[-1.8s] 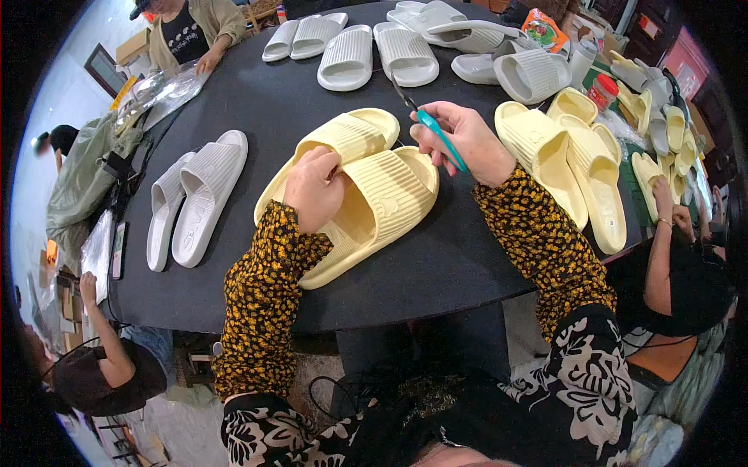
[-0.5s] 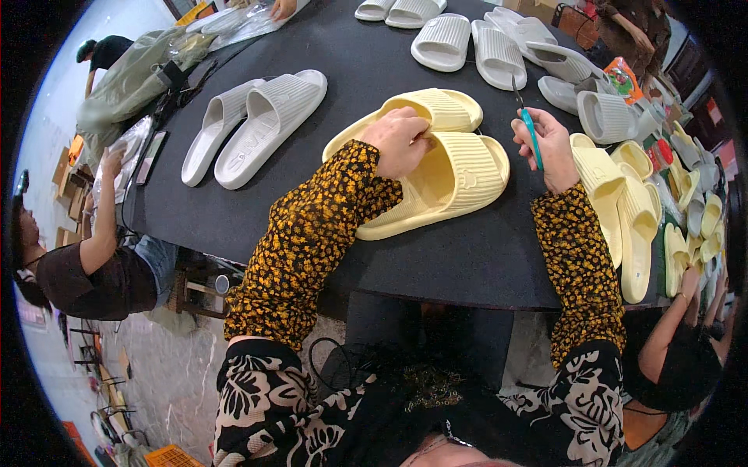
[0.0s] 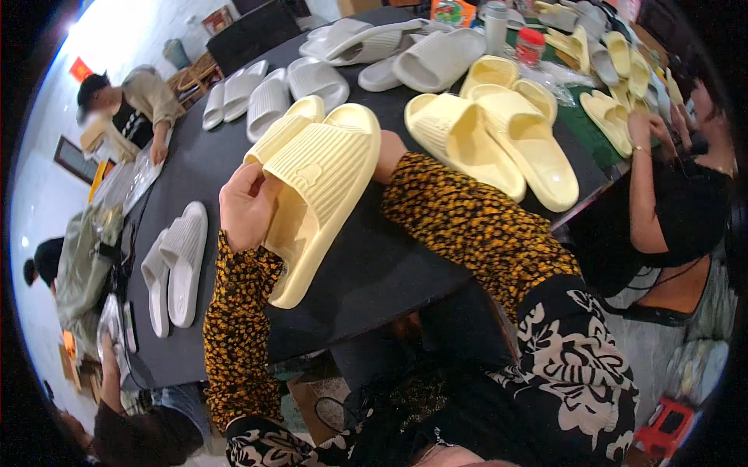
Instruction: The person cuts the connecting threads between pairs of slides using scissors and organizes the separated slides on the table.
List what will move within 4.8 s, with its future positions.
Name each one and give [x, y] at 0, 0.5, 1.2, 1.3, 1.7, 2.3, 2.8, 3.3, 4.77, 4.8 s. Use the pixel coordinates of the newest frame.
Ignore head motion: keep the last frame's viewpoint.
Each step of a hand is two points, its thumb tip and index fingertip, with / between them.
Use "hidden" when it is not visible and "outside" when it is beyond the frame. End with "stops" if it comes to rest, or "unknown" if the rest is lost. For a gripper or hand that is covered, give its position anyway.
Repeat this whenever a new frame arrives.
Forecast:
pair of yellow slides: [310, 181] [456, 73] [459, 85] stops
left hand: [281, 171]/[279, 163] [381, 36]/[364, 38] [375, 335]/[373, 327] [364, 449]/outside [392, 466]/outside outside outside [316, 459]/[304, 459] outside outside/[247, 465]
right hand: [351, 155]/[355, 139] [301, 163]/[300, 141] [352, 150]/[349, 131] [354, 150]/[351, 131] [355, 148]/[353, 129] [359, 148]/[356, 128] [356, 149]/[353, 129] [355, 149]/[353, 130] stops

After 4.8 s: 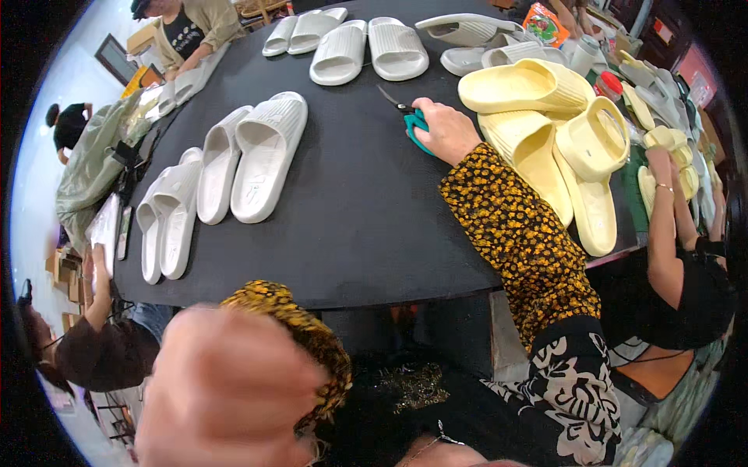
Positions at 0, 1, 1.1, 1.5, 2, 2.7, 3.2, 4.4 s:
teal-handled scissors: [413, 118] [418, 116] [419, 116] [416, 118] [418, 113] [410, 116] [420, 114] [397, 122]
pair of light gray slides: [250, 154] [250, 154] [250, 154] [250, 154] [250, 154] [246, 148] [305, 159] [324, 174]
left hand: outside [586, 462]/[606, 426] [581, 460]/[607, 428] [595, 434]/[632, 413] [545, 461]/[601, 458] [238, 141]/[221, 143] [292, 141]/[282, 146] [323, 164]/[311, 156]
right hand: [413, 126]/[417, 107] [420, 124]/[422, 103] [420, 123]/[422, 102] [419, 124]/[420, 104] [416, 121]/[419, 99] [415, 123]/[419, 104] [415, 124]/[423, 104] [384, 136]/[390, 121]

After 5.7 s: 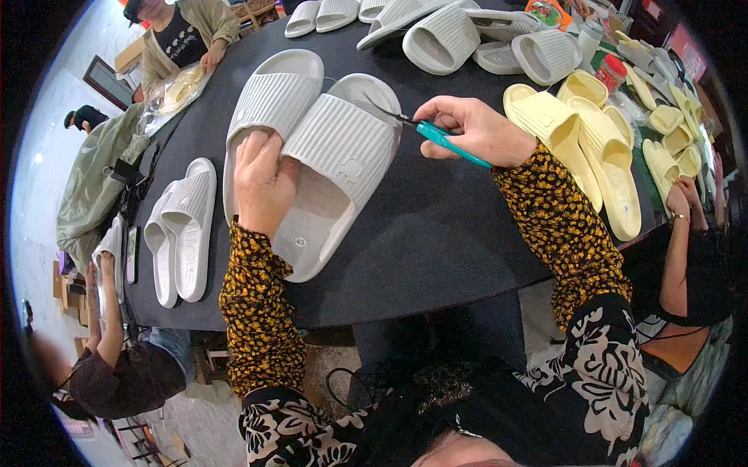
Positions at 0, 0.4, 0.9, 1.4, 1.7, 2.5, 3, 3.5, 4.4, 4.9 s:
teal-handled scissors: [430, 131] [427, 137] [433, 121] [445, 106] [438, 109] [445, 95] [413, 131] [418, 123] [402, 135] [433, 107]
pair of light gray slides: [306, 152] [313, 150] [318, 145] [346, 148] [349, 148] [337, 146] [323, 141] [331, 137] [315, 134] [327, 134]
left hand: [287, 156]/[285, 135] [291, 155]/[290, 131] [293, 155]/[294, 131] [317, 179]/[331, 155] [318, 176]/[332, 151] [303, 165]/[312, 140] [298, 155]/[303, 133] [288, 157]/[293, 134] [295, 153]/[296, 133] [289, 139]/[291, 123]
right hand: [422, 151]/[417, 125] [423, 161]/[419, 134] [426, 142]/[424, 119] [435, 133]/[434, 87] [427, 139]/[428, 97] [429, 108]/[427, 103] [415, 119]/[403, 142] [413, 112]/[400, 132] [403, 123]/[379, 148] [430, 85]/[419, 100]

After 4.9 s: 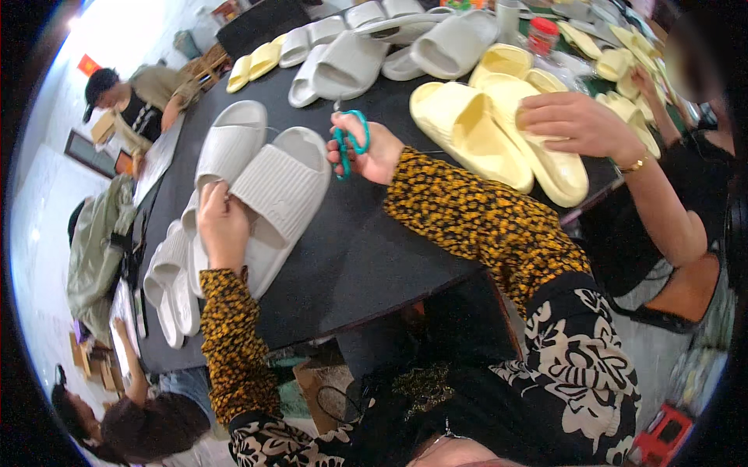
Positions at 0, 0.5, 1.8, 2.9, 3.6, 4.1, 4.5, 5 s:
teal-handled scissors: [345, 134] hidden [361, 139] [348, 160] [347, 162] [346, 157] [345, 143] [359, 154]
pair of light gray slides: [255, 187] [419, 102] [524, 106] stops
pair of light gray slides: [193, 239] [193, 239] [235, 211] [244, 209] [256, 205] [262, 207] [279, 210] [304, 220]
left hand: [229, 197]/[228, 184] [382, 67]/[379, 67] [207, 213]/[198, 210] [240, 199]/[232, 200] [252, 199]/[244, 195] [260, 199]/[253, 190] [273, 205]/[268, 204] [295, 213]/[293, 208]
right hand: [333, 116]/[333, 132] [524, 163]/[514, 157] [348, 123]/[348, 135] [346, 179]/[340, 155] [344, 183]/[342, 158] [342, 177]/[341, 153] [339, 165]/[339, 138] [357, 174]/[361, 148]

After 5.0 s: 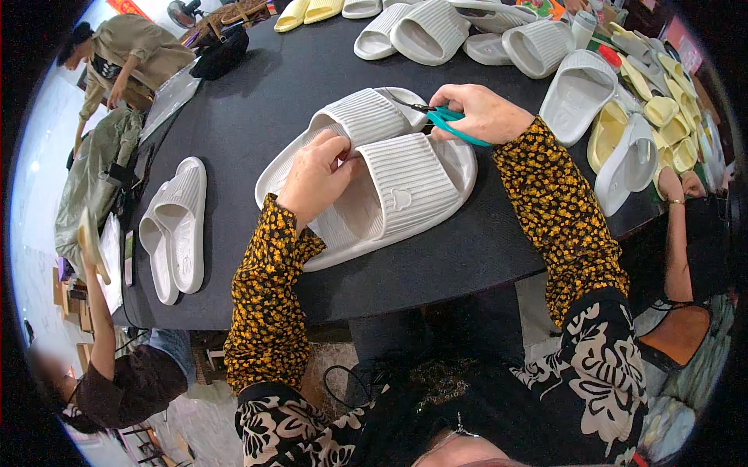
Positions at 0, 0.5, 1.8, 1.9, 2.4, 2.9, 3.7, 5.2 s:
teal-handled scissors: [438, 116] [437, 121] [425, 102] [427, 100] [430, 105] [438, 141] [432, 94] [438, 109]
pair of light gray slides: [368, 173] [374, 177] [338, 156] [341, 155] [354, 157] [382, 193] [389, 196] [389, 196]
left hand: [351, 163]/[349, 156] [352, 164]/[353, 157] [311, 142]/[308, 138] [316, 140]/[311, 137] [351, 154]/[343, 145] [373, 193]/[362, 193] [350, 160]/[336, 130] [305, 139]/[323, 137]
right hand: [435, 137]/[438, 110] [433, 140]/[439, 123] [416, 122]/[418, 102] [416, 123]/[415, 96] [422, 122]/[424, 93] [426, 162]/[427, 136] [413, 104]/[415, 90] [427, 117]/[423, 106]

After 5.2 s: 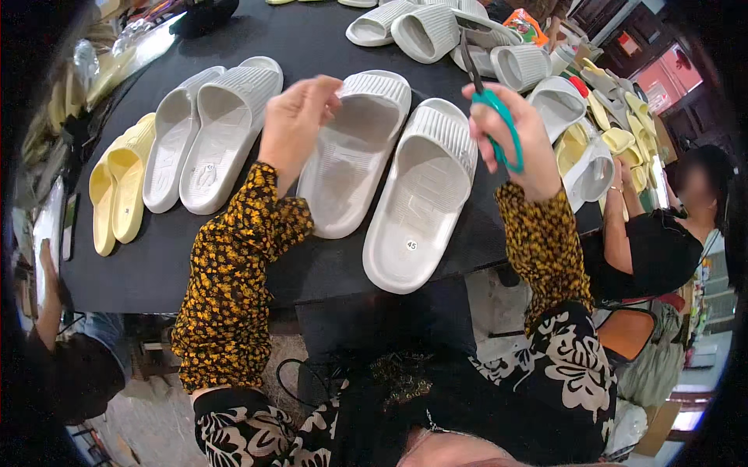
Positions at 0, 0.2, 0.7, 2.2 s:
teal-handled scissors: [486, 105] [477, 90] [512, 96] [503, 94]
pair of light gray slides: [389, 173] [389, 173] [389, 173] [400, 146]
left hand: [326, 82]/[342, 88] [258, 54]/[295, 54] [160, 193]/[223, 194] [407, 131]/[388, 114]
right hand: [478, 109]/[467, 96] [465, 88]/[459, 84] [504, 80]/[491, 74] [496, 83]/[486, 93]

